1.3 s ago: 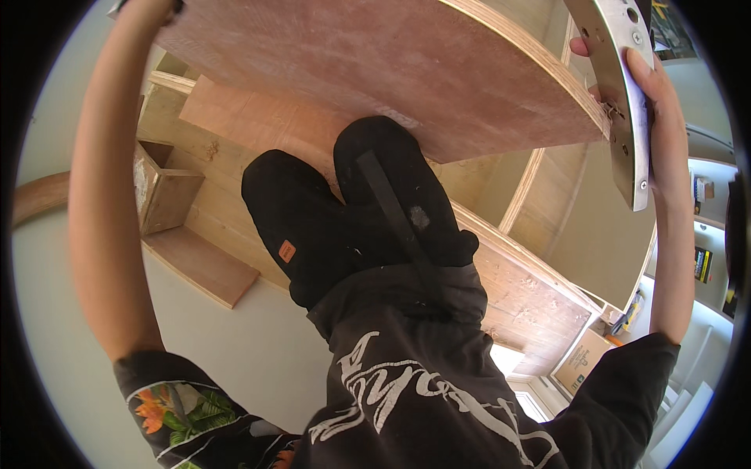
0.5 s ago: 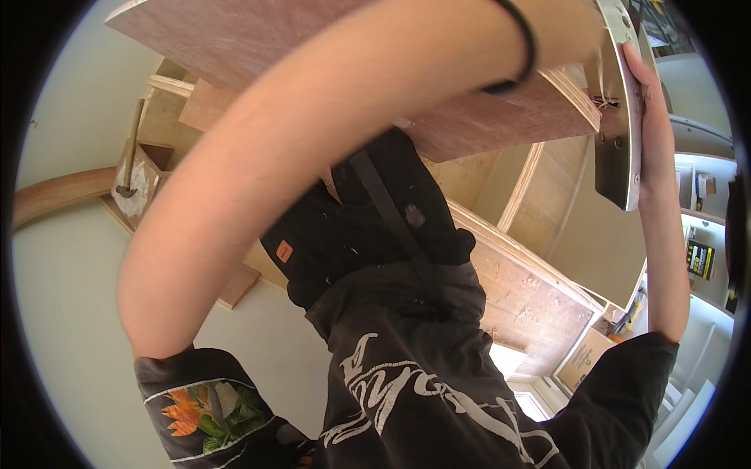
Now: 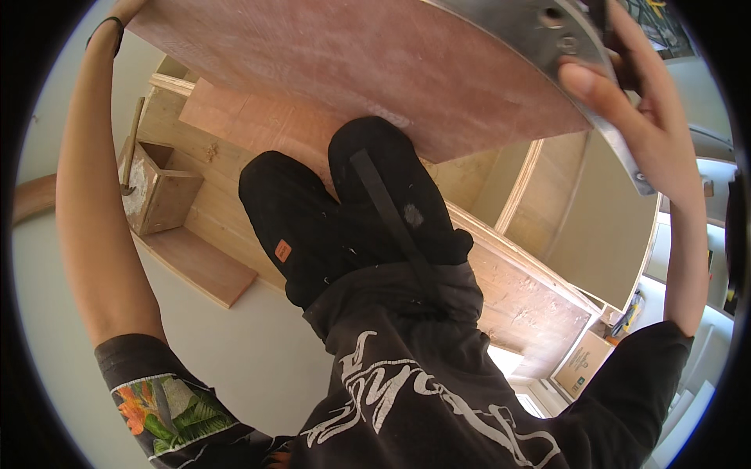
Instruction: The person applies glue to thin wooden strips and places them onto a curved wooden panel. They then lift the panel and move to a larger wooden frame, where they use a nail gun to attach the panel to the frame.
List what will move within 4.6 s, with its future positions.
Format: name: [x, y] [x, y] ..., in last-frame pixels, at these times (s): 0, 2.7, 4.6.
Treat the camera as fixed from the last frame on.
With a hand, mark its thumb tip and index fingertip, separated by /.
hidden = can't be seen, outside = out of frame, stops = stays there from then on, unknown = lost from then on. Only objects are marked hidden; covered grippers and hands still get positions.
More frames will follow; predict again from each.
metal hand plane: [569, 53] [547, 64] [641, 185]
large reddish plywood panel: [364, 59] hidden [372, 80]
right hand: [552, 62]/outside [468, 55]/outside [631, 215]/[653, 149]

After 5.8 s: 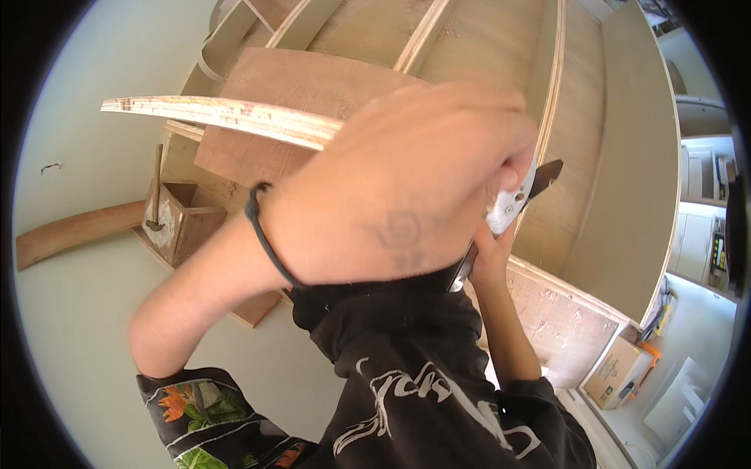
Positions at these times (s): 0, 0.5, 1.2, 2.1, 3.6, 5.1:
metal hand plane: [509, 205] [540, 187] [607, 145] [261, 105] [538, 86] hidden
large reddish plywood panel: [287, 123] [287, 123] [316, 122] [351, 92] [371, 95] [322, 86]
left hand: [487, 170]/[492, 168] [514, 206]/[539, 177] [217, 108]/[210, 73] [116, 67]/[116, 75] [115, 69]/[119, 77] [125, 84]/[143, 71]
right hand: [458, 213]/[481, 178] [464, 206]/[486, 174] [565, 154]/[585, 101] [180, 116]/[179, 42] [492, 109]/outside [108, 96]/[118, 66]

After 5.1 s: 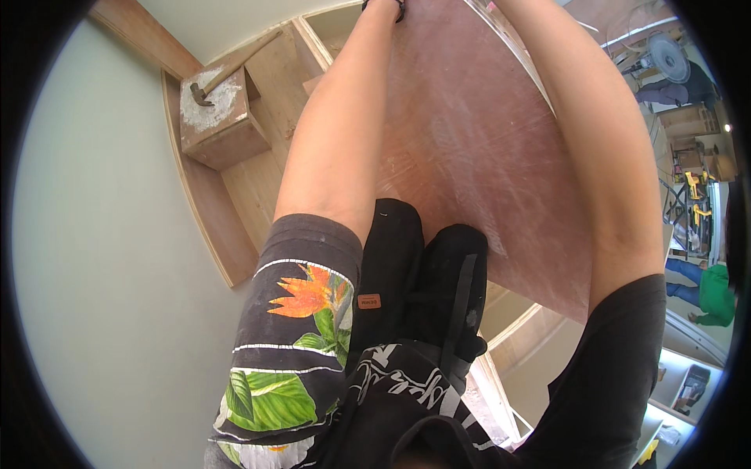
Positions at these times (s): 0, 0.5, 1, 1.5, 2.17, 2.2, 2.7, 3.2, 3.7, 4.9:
metal hand plane: hidden [543, 65] [602, 180] [619, 338] [526, 41] [519, 34] [468, 1] [554, 90] [600, 184] [646, 227]
large reddish plywood panel: [475, 147] [488, 159] [478, 156] [481, 166] [478, 152] [480, 150] [480, 150] [491, 158] [479, 163] [476, 153]
right hand: outside outside [583, 185]/[608, 143] [603, 354]/[635, 320] outside outside outside [487, 18]/outside [583, 182]/[598, 133] [639, 235]/[654, 189]

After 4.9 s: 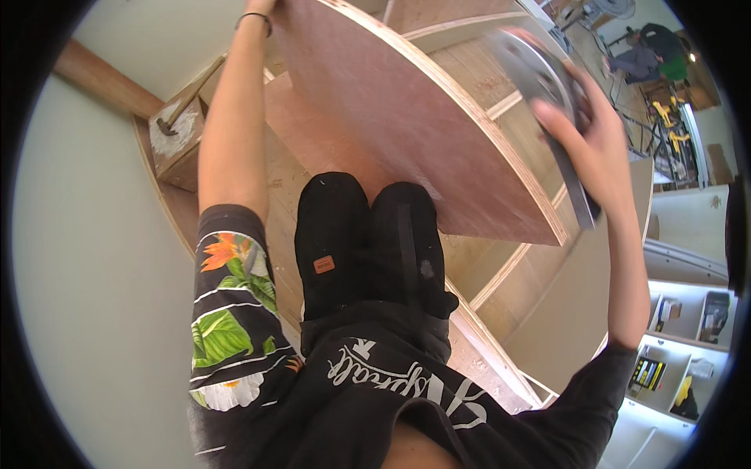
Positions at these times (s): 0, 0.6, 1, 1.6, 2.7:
metal hand plane: [552, 106] outside outside [400, 16] [520, 169]
large reddish plywood panel: [405, 117] [407, 111] [409, 116] [414, 119] [388, 124]
right hand: [535, 109]/[553, 72] outside outside [343, 8]/outside [520, 216]/[543, 148]

